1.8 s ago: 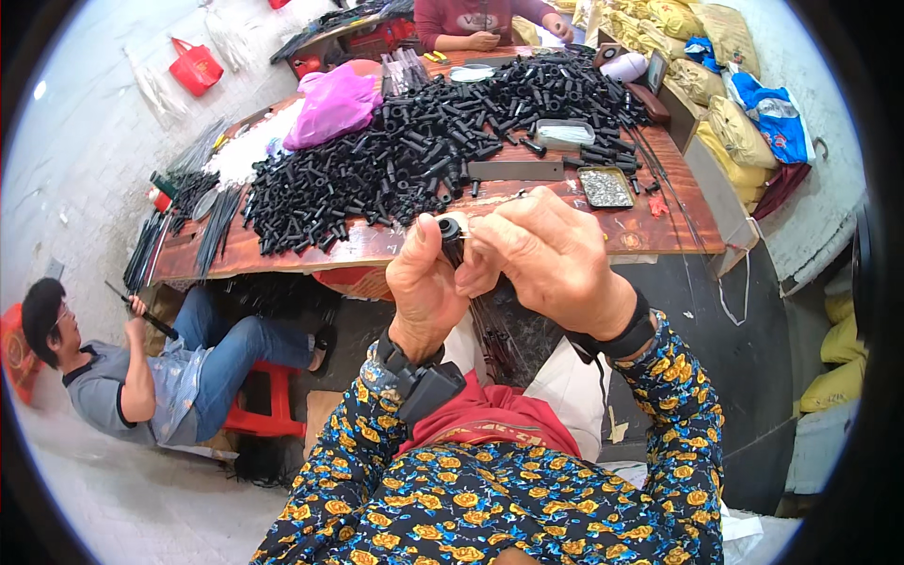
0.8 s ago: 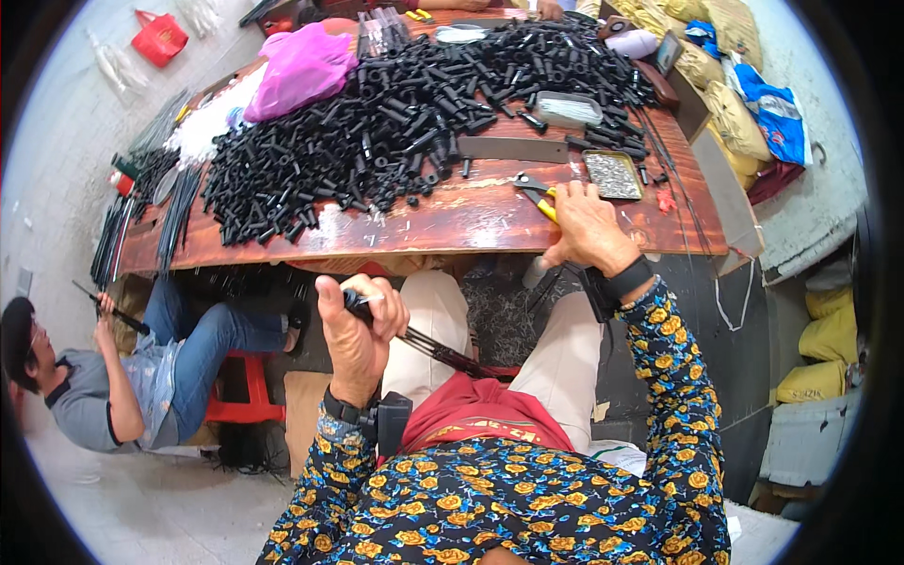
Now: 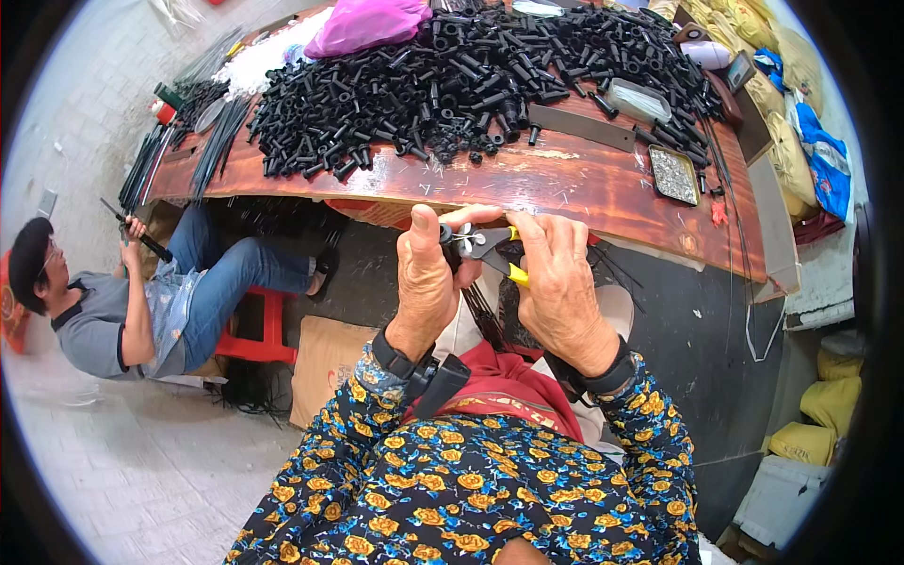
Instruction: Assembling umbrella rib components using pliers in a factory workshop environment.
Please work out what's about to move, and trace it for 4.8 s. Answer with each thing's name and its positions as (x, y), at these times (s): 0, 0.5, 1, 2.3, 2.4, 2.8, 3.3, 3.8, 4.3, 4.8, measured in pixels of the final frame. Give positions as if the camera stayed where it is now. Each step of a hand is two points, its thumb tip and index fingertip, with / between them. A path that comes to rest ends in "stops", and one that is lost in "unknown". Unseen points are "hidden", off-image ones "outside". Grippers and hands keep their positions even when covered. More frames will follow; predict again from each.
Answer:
yellow-handled pliers: (500, 253) (519, 252) (543, 267) (560, 299) (564, 277) (583, 310) (550, 287) (537, 283) (574, 286) (708, 186)
black umbrella rib assembly with hub: (473, 294) (477, 299) (487, 313) (507, 314) (511, 316) (507, 319) (494, 315) (488, 312) (487, 308) (493, 291)
left hand: (407, 207)/(490, 217) (437, 231)/(501, 228) (516, 299)/(524, 240) (516, 329)/(529, 275) (515, 315)/(528, 262) (422, 221)/(538, 272) (398, 209)/(520, 256) (395, 208)/(510, 249) (400, 198)/(513, 225) (394, 219)/(464, 232)
right hand: (534, 268)/(518, 216) (542, 248)/(532, 216) (589, 285)/(579, 229) (587, 333)/(590, 296) (598, 292)/(608, 254) (588, 357)/(581, 363) (570, 310)/(565, 242) (555, 288)/(570, 244) (571, 300)/(590, 281) (693, 206)/(693, 202)

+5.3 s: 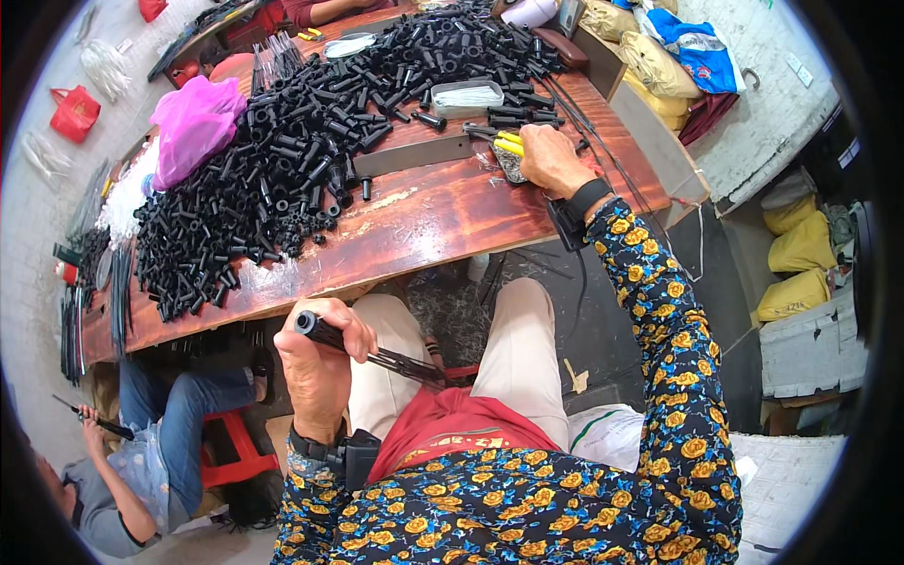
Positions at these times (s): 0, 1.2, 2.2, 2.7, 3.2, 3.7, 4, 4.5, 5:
yellow-handled pliers: (508, 143) (503, 140) (465, 220) (358, 298) (359, 286) (363, 278) (381, 302) (411, 318) (384, 323)
black umbrella rib assembly with hub: (376, 356) (389, 360) (381, 390) (376, 401) (372, 391) (370, 392) (373, 393) (350, 398) (349, 396)
left hand: (271, 342)/(344, 322) (290, 350)/(364, 326) (280, 351)/(365, 292) (256, 350)/(351, 285) (265, 343)/(354, 286) (273, 346)/(354, 283) (286, 335)/(358, 274) (262, 332)/(340, 295) (258, 334)/(341, 301)
right hand: (525, 153)/(528, 146) (522, 150)/(520, 145) (431, 302)/(411, 270) (349, 355)/(333, 339) (348, 350)/(331, 334) (349, 346)/(333, 327) (359, 346)/(341, 327) (415, 343)/(410, 317) (427, 324)/(406, 299)

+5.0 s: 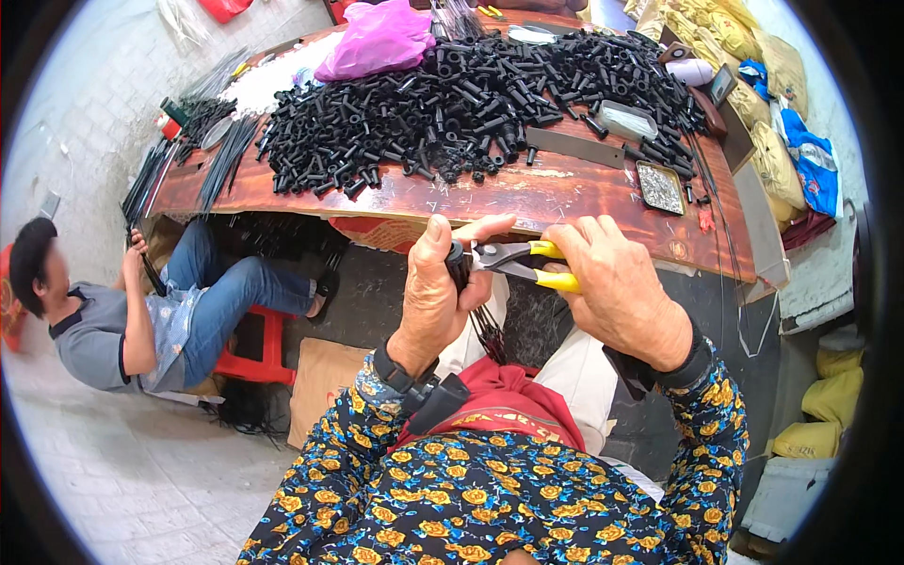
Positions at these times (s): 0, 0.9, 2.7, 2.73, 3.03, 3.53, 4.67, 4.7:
yellow-handled pliers: (531, 263) (516, 272) (623, 235) (630, 233) (622, 211) (612, 199) (623, 209) (623, 209)
black umbrella rib assembly with hub: (479, 311) (468, 315) (369, 252) (341, 255) (234, 299) (294, 386) (366, 405) (366, 405)
left hand: (427, 213)/(507, 225) (408, 229)/(492, 235) (142, 202)/(223, 140) (102, 220)/(155, 155) (57, 281)/(92, 253) (265, 325)/(288, 333) (334, 377)/(329, 374) (334, 379)/(329, 375)
right hand: (567, 279)/(563, 247) (557, 269)/(557, 238) (610, 265)/(631, 247) (618, 266)/(638, 249) (613, 234)/(640, 218) (623, 216)/(625, 198) (592, 326)/(591, 317) (592, 327)/(590, 318)

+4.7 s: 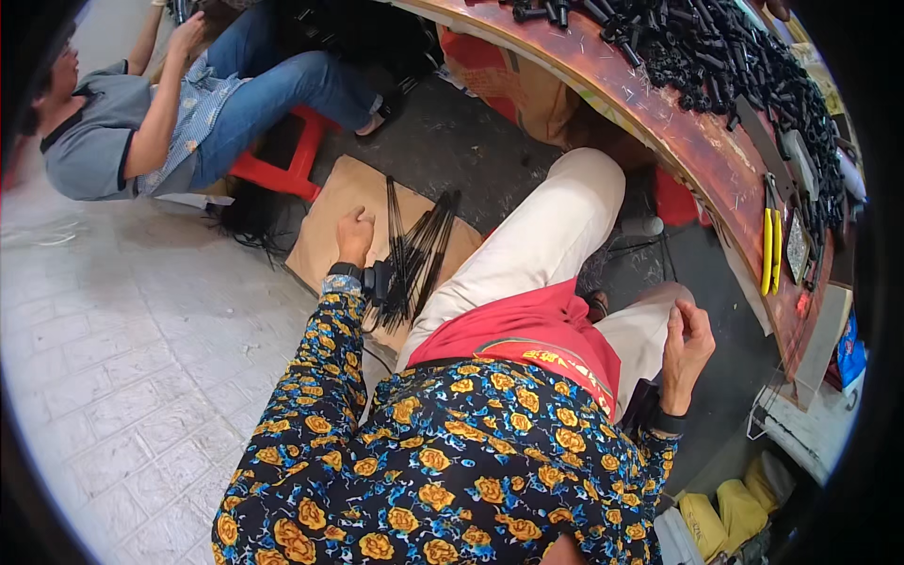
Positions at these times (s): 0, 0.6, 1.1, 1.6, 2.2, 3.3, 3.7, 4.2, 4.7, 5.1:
left hand: (365, 214)/(360, 206) (334, 254)/(328, 246) (317, 223)/(314, 213) (341, 226)/(336, 217) (338, 239)/(337, 228) (359, 281)/(361, 277) (377, 309)/(377, 306) (373, 316)/(377, 316) (360, 280)/(365, 280) (387, 205)/(390, 192)
right hand: (677, 311)/(679, 301) (685, 284)/(685, 275) (707, 316)/(707, 308) (696, 350)/(699, 343) (689, 342)/(689, 336) (684, 296)/(683, 287) (686, 267)/(681, 258) (717, 552)/(717, 534) outside outside

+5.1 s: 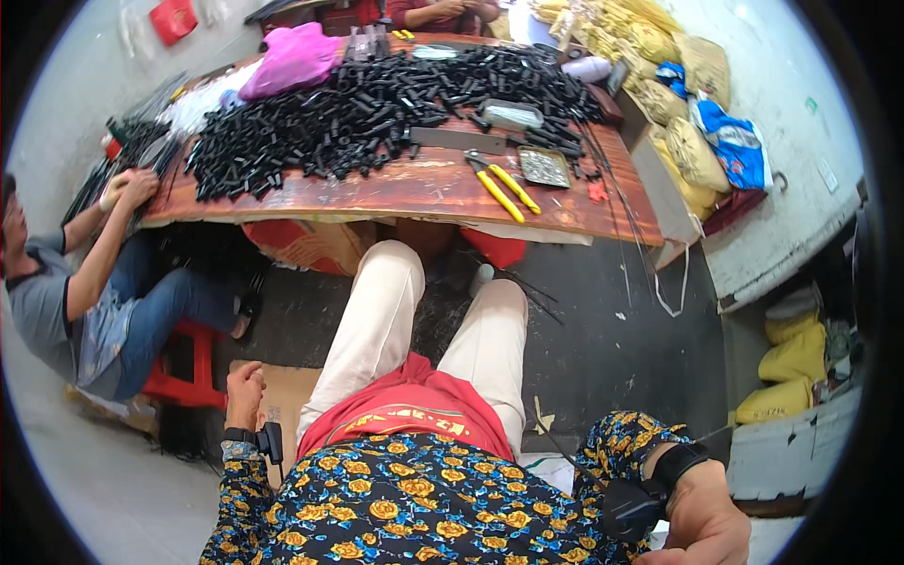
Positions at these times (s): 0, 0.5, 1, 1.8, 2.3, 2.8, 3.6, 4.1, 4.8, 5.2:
white woven sack: (551, 473) (551, 473) (607, 506) (614, 538) (626, 522) (620, 521) (615, 521) (602, 510) stops
large bundle of black umbrella ribs: hidden hidden hidden (639, 537) (639, 537) (722, 496) (700, 517) (672, 528) (652, 536) (653, 533)
left hand: (259, 375)/(260, 366) (310, 263)/(313, 264) (440, 286)/(426, 297) (622, 502)/(613, 483) (631, 488)/(625, 483) (625, 494)/(619, 487) (605, 512)/(601, 500) (610, 414)/(606, 413) (506, 340)/(501, 344) (508, 331)/(502, 336)
right hand: outside (544, 330)/(540, 336) (666, 501)/(671, 501) (577, 495)/(596, 493) (577, 466)/(582, 459) (613, 351)/(616, 337) (626, 384)/(633, 367) (617, 405)/(624, 389) (602, 432)/(612, 418) (615, 458)/(627, 443)

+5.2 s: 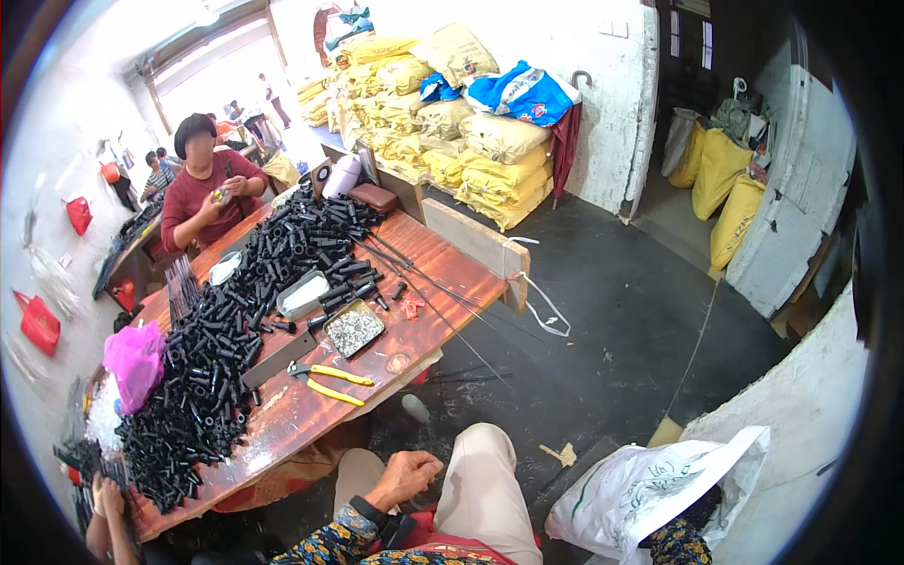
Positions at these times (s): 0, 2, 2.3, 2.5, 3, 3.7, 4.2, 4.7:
large bundle of black umbrella ribs: (701, 508) hidden (565, 214) (501, 235) (371, 299) (491, 305) (460, 304) (433, 319)
left hand: (438, 465)/(439, 468) (250, 435)/(623, 437) (248, 322)/(566, 291) (351, 241)/(498, 216) (407, 233)/(427, 234) (416, 240)/(405, 248) (385, 229)/(357, 249) (361, 258)/(353, 229)

